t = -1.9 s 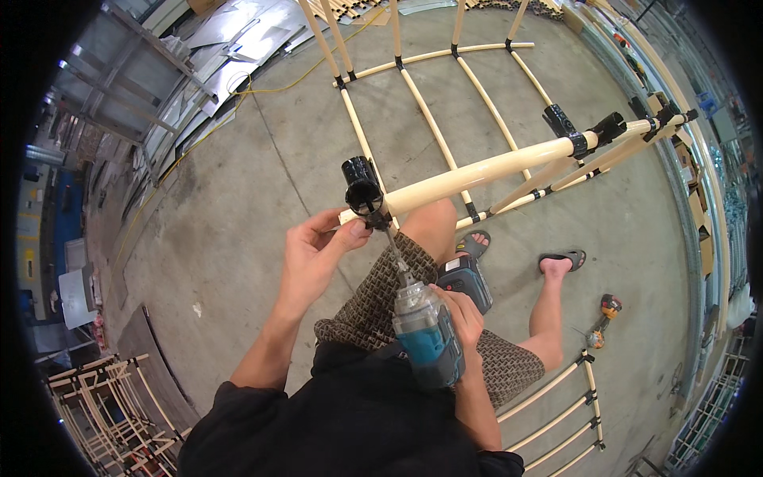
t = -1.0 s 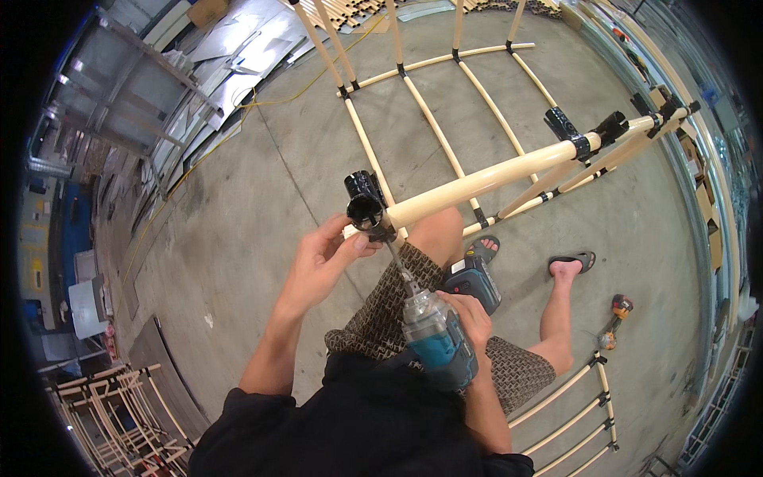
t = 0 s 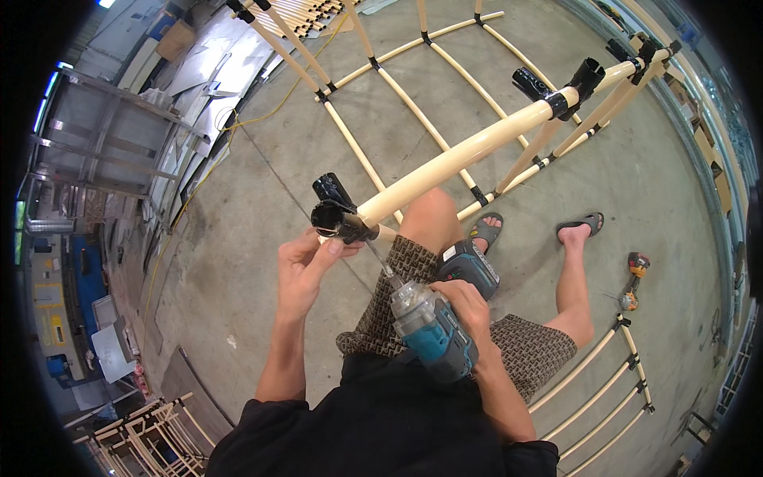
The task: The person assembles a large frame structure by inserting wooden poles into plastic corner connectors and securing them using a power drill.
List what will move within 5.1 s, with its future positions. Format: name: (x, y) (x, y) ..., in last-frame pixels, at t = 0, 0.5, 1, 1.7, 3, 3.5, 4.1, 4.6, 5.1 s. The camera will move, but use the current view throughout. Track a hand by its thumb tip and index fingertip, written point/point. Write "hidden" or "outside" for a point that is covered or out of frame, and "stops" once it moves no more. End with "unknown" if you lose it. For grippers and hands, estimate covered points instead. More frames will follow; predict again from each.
teal cordless power drill: (438, 322) (432, 320) (435, 313) (435, 318) (450, 317) (425, 319) (470, 301) (570, 218) (586, 203)
left hand: (338, 241)/(350, 229) (337, 236)/(350, 229) (346, 238)/(355, 223) (339, 246)/(344, 217) (348, 241)/(354, 224) (319, 240)/(331, 233) (307, 242)/(318, 243) (536, 141)/(533, 113) (534, 118)/(519, 96)
right hand: (433, 311)/(434, 287) (432, 311)/(432, 286) (434, 310)/(434, 286) (431, 313)/(432, 286) (441, 310)/(445, 294) (431, 310)/(420, 286) (476, 291)/(475, 270) (546, 226)/(550, 220) (566, 211)/(572, 197)

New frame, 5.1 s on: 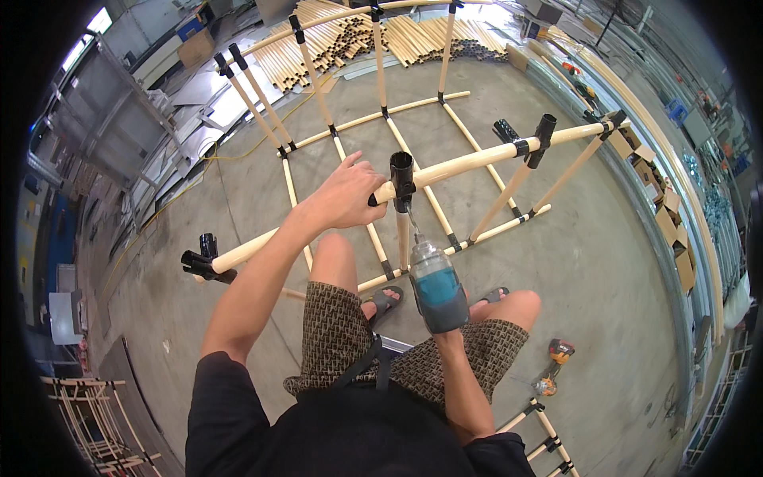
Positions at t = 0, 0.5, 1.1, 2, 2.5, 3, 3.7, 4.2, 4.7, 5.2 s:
teal cordless power drill: (436, 287) (441, 281) (437, 282) (427, 282) (413, 285) (425, 292) (535, 231) (535, 226) (538, 228) (531, 228)
left hand: (384, 208)/(380, 188) (395, 203)/(385, 181) (389, 207)/(383, 188) (380, 204)/(376, 187) (366, 208)/(368, 191) (359, 204)/(357, 186) (519, 141)/(506, 130) (521, 138)/(505, 139) (522, 139)/(507, 138) (528, 138)/(510, 136)
right hand: (411, 292)/(422, 280) (411, 287)/(423, 270) (416, 287)/(429, 274) (420, 276)/(430, 271) (414, 279)/(417, 261) (422, 292)/(427, 259) (512, 230)/(515, 229) (515, 228)/(517, 226) (519, 224)/(523, 219) (511, 228)/(515, 220)

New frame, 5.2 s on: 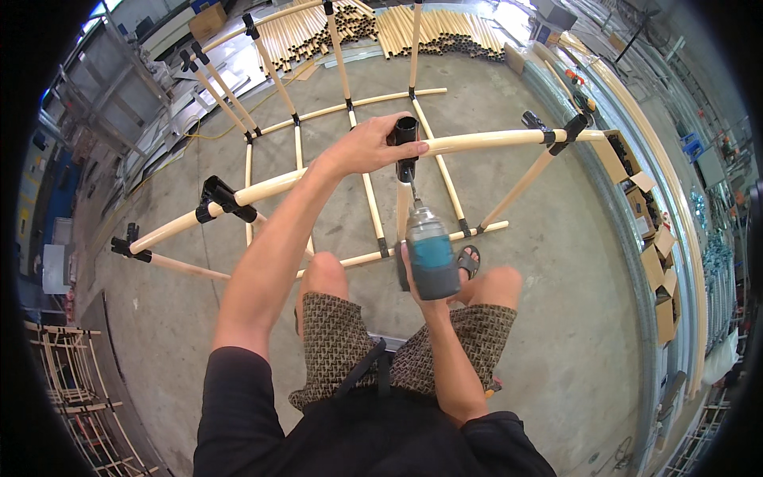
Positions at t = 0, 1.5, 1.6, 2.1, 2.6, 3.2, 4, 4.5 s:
teal cordless power drill: (429, 254) (427, 251) (429, 250) (424, 247) (424, 249) (415, 252) (413, 248) (401, 248)
left hand: (424, 150)/(410, 145) (418, 147)/(405, 142) (421, 148)/(407, 143) (423, 148)/(401, 144) (423, 146)/(396, 144) (417, 148)/(401, 146) (415, 148)/(398, 143) (398, 143)/(385, 144)
right hand: (403, 250)/(410, 241) (398, 247)/(399, 255) (398, 243)/(403, 254) (397, 246)/(405, 247) (403, 252)/(408, 245) (396, 256)/(404, 246) (402, 251)/(412, 228) (389, 256)/(405, 221)

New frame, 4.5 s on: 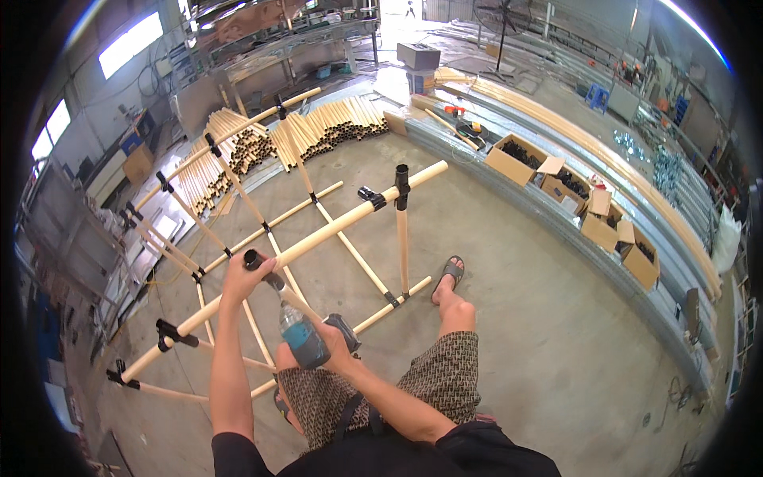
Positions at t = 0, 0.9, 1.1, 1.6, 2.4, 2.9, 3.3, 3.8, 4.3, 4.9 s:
teal cordless power drill: (308, 337) (303, 354) (286, 355) (295, 324) (556, 317) (517, 398) (482, 460) outside (515, 314) (434, 263)
left hand: (273, 261)/(267, 264) (246, 262)/(244, 264) (213, 259)/(214, 261) (203, 226)/(206, 229) (213, 232)/(215, 239) (188, 249)/(193, 257) (177, 260)/(183, 265) (200, 260)/(203, 263) (259, 225)/(256, 216) (370, 173)/(375, 192)
right hand: (301, 346)/(302, 316) (301, 358)/(295, 335) (288, 360)/(287, 342) (292, 327)/(301, 316) (522, 294)/(529, 289) (507, 399)/(514, 396) (473, 466)/(477, 468) outside (501, 323)/(508, 320) (411, 268)/(416, 268)

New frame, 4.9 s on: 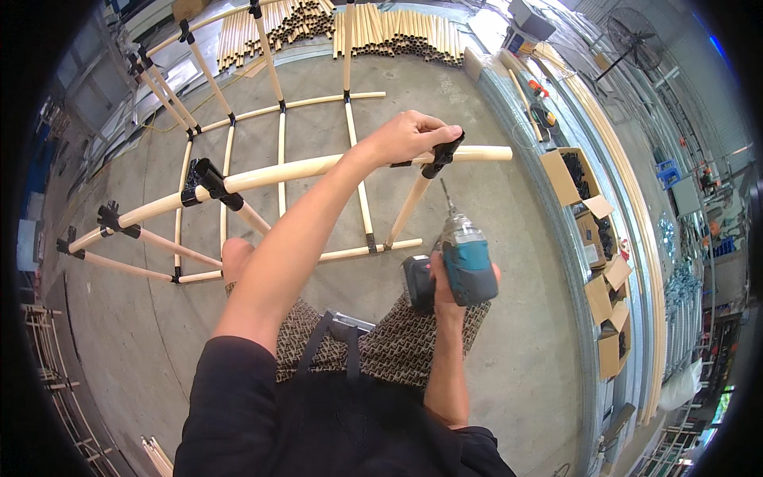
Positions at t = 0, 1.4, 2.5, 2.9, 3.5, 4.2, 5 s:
teal cordless power drill: (463, 262) (455, 255) (445, 253) (438, 257) (440, 255) (438, 256) (435, 258)
right hand: (437, 254)/(441, 256) (424, 248)/(435, 241) (418, 244)/(428, 240) (415, 245)/(420, 245) stops

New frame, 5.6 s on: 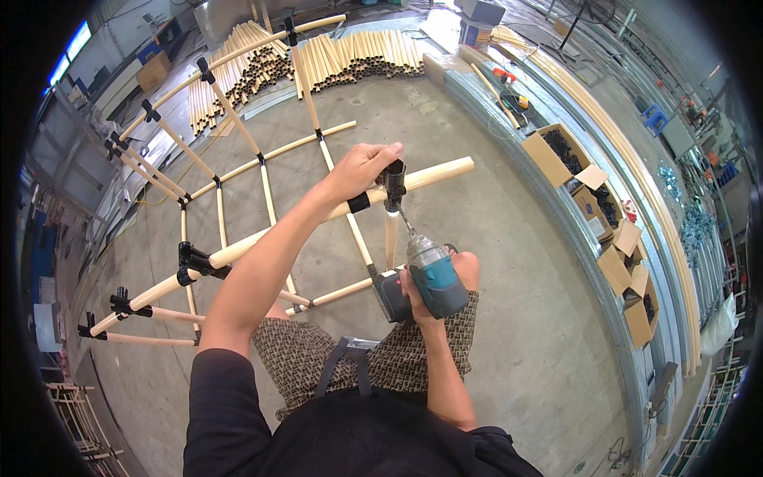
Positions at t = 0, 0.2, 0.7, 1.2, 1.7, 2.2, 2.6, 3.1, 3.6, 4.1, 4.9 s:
teal cordless power drill: (432, 278) (432, 277) (433, 275) (433, 276) (434, 277) (413, 279) (402, 282) (460, 274) (574, 170) (581, 206) (587, 199)
left hand: (398, 146)/(389, 175) (398, 144)/(390, 173) (395, 145)/(391, 174) (394, 143)/(391, 174) (395, 145)/(391, 175) (379, 142)/(372, 174) (361, 147)/(353, 179) (325, 159)/(331, 191) (226, 236)/(223, 226) (208, 267)/(198, 268) (289, 251)/(284, 264)
right hand: (401, 273)/(404, 277) (402, 273)/(405, 276) (404, 272)/(410, 271) (406, 273)/(414, 268) (404, 275)/(414, 267) (403, 275)/(407, 263) (400, 289)/(407, 261) (447, 290)/(444, 272) (569, 177)/(568, 171) (579, 211)/(580, 207) (586, 208)/(586, 199)

